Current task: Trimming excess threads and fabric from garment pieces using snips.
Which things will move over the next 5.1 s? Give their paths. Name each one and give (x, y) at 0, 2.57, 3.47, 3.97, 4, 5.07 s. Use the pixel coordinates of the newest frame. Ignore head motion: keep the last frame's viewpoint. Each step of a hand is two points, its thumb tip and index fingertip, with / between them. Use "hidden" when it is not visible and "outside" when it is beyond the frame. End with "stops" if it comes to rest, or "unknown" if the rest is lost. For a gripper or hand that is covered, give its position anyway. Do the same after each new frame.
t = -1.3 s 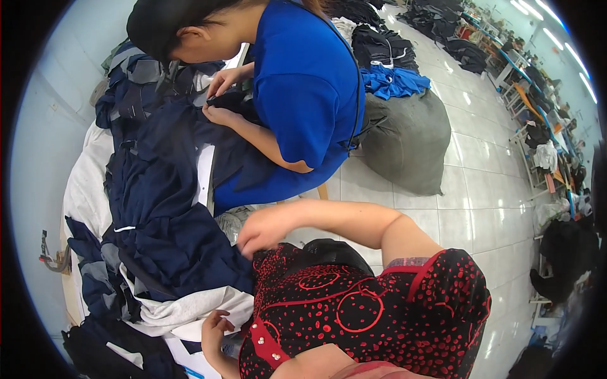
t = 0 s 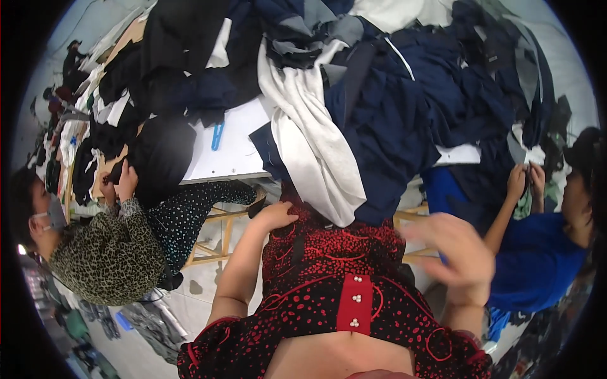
blue thread snips: (217, 135) (226, 123) (295, 165) (299, 170) (299, 170) (358, 241)
navy garment with grey lining: (384, 142) (384, 142) (343, 174) (337, 179) (338, 179) (348, 172)
left hand: (298, 215)/(289, 204) (230, 133)/(230, 120) (304, 178)/(303, 174) (311, 190)/(315, 182) (312, 190)/(317, 180) (350, 239)/(359, 230)
right hand: (418, 257)/(408, 229) (389, 226)/(374, 201) (361, 201)/(360, 165) (351, 187)/(349, 188) (352, 188)/(351, 188) (372, 181)/(374, 173)

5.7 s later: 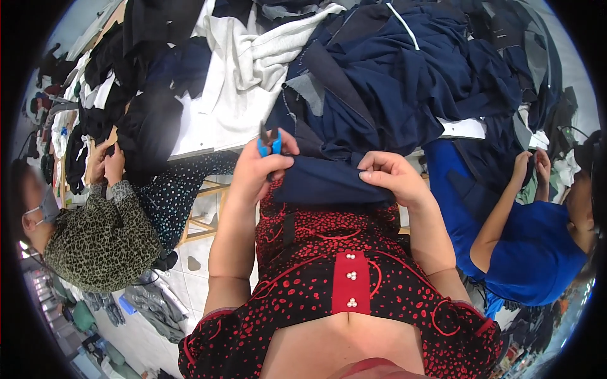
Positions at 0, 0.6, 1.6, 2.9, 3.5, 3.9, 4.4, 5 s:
blue thread snips: (269, 142) (320, 178) (320, 164) (296, 155) (255, 247) (269, 328) (260, 346) (225, 192)
navy garment with grey lining: (337, 152) (332, 147) (339, 156) (326, 160) (329, 155) (324, 163) (322, 161) (321, 156)
left hand: (292, 163)/(294, 152) (323, 191)/(326, 166) (339, 178)/(334, 174) (322, 164)/(321, 160) (294, 271)/(303, 260) (295, 368)/(312, 364) outside (231, 182)/(234, 176)
right hand: (363, 177)/(360, 174) (363, 167)/(358, 164) (372, 177)/(369, 171) (365, 186)/(369, 171) (373, 160)/(370, 142) (371, 167)/(368, 149) (371, 168)/(368, 151) (373, 160)/(372, 141)

